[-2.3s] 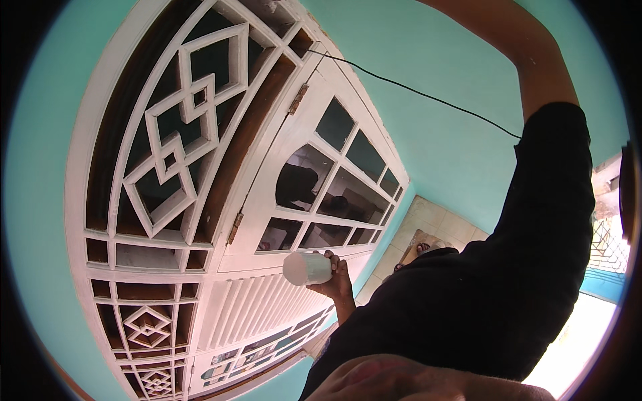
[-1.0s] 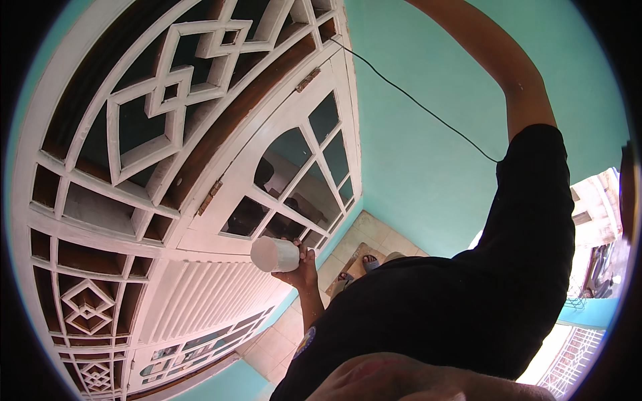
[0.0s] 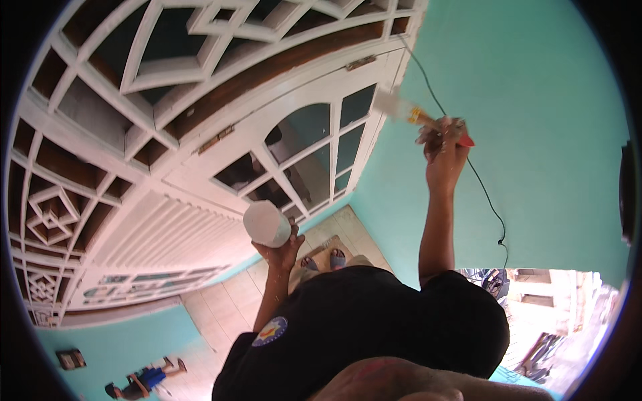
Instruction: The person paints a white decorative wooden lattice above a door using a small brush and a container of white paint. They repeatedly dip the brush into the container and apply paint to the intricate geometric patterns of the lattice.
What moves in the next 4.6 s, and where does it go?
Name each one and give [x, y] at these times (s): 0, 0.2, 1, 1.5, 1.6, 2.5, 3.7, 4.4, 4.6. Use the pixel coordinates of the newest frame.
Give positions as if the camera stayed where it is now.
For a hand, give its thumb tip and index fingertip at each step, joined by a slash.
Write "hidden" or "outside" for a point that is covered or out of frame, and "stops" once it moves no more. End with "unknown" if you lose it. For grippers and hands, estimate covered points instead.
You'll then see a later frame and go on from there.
white plastic paint container: [267, 224] [277, 228] [268, 241] [254, 242] [254, 240] [249, 249] [268, 202] [276, 194] [281, 187]
paintbrush with red-tipped handle: [421, 118] [362, 183] [247, 247] [250, 231] [251, 234] [249, 251] [366, 149] outside outside
left hand: [253, 232]/[278, 212] [259, 235]/[285, 211] [248, 251]/[266, 231] [255, 252]/[260, 237] [251, 249]/[258, 236] [246, 257]/[254, 244] [250, 206]/[286, 194] [256, 197]/[293, 188] [260, 193]/[295, 185]
right hand: [449, 119]/[441, 124] [385, 167]/[380, 172] [242, 250]/[248, 239] [246, 223]/[256, 218] [245, 229]/[255, 225] [243, 264]/[248, 246] [378, 146]/[378, 146] outside outside

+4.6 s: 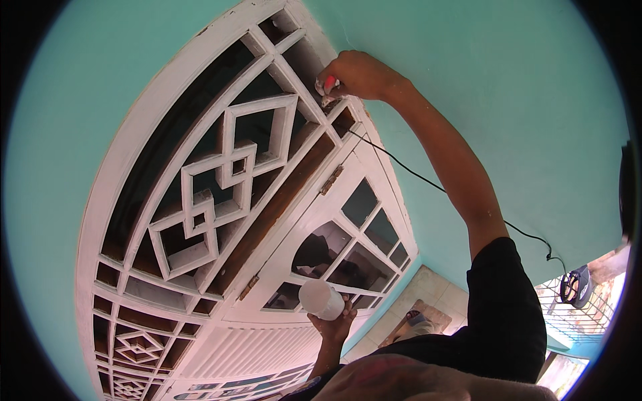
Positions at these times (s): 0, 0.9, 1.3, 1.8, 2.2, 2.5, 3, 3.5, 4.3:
white plastic paint container: [321, 300] [322, 286] [323, 287] [323, 292] [322, 302] [322, 308] [325, 323] [328, 331] [324, 342]
paintbrush with red-tipped handle: [328, 91] [326, 91] [336, 99] [337, 98] [353, 99] [361, 105] [361, 90] [322, 334] [308, 356]
left hand: [305, 309]/[333, 294] [305, 293]/[335, 279] [306, 295]/[336, 278] [308, 299]/[335, 282] [308, 310]/[334, 293] [309, 316]/[331, 299] [313, 331]/[330, 315] [316, 339]/[331, 326] [308, 351]/[324, 334]
right hand: [334, 90]/[329, 85] [333, 91]/[335, 83] [343, 97]/[341, 90] [341, 102]/[341, 95] [355, 105]/[357, 93] [365, 106]/[366, 93] [358, 94]/[370, 86] [323, 336]/[323, 327] [310, 360]/[305, 351]

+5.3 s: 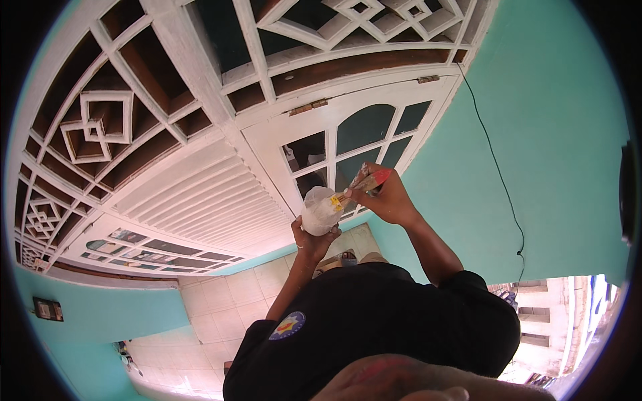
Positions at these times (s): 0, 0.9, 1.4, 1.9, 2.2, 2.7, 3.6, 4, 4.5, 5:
white plastic paint container: [320, 212] [311, 201] [309, 199] [312, 200] [310, 202] [300, 202] [303, 199] [305, 203] [301, 210] [301, 218]
paintbrush with red-tipped handle: [348, 193] [460, 40] [451, 44] [447, 57] [448, 52] [463, 50] [464, 42] [457, 47] [437, 61] [429, 45]
left hand: [305, 215]/[322, 205] [296, 205]/[319, 195] [295, 202]/[318, 193] [296, 204]/[320, 196] [295, 205]/[319, 196] [287, 206]/[308, 195] [290, 204]/[312, 194] [291, 207]/[314, 197] [286, 215]/[308, 202] [290, 224]/[307, 213]
right hand: [349, 192]/[355, 189] [461, 42]/[464, 34] [451, 48]/[456, 42] [446, 58]/[450, 54] [443, 52]/[449, 49] [460, 51]/[466, 43] [466, 45]/[471, 39] [457, 50]/[465, 49] [437, 64]/[442, 57] [431, 49]/[436, 39]

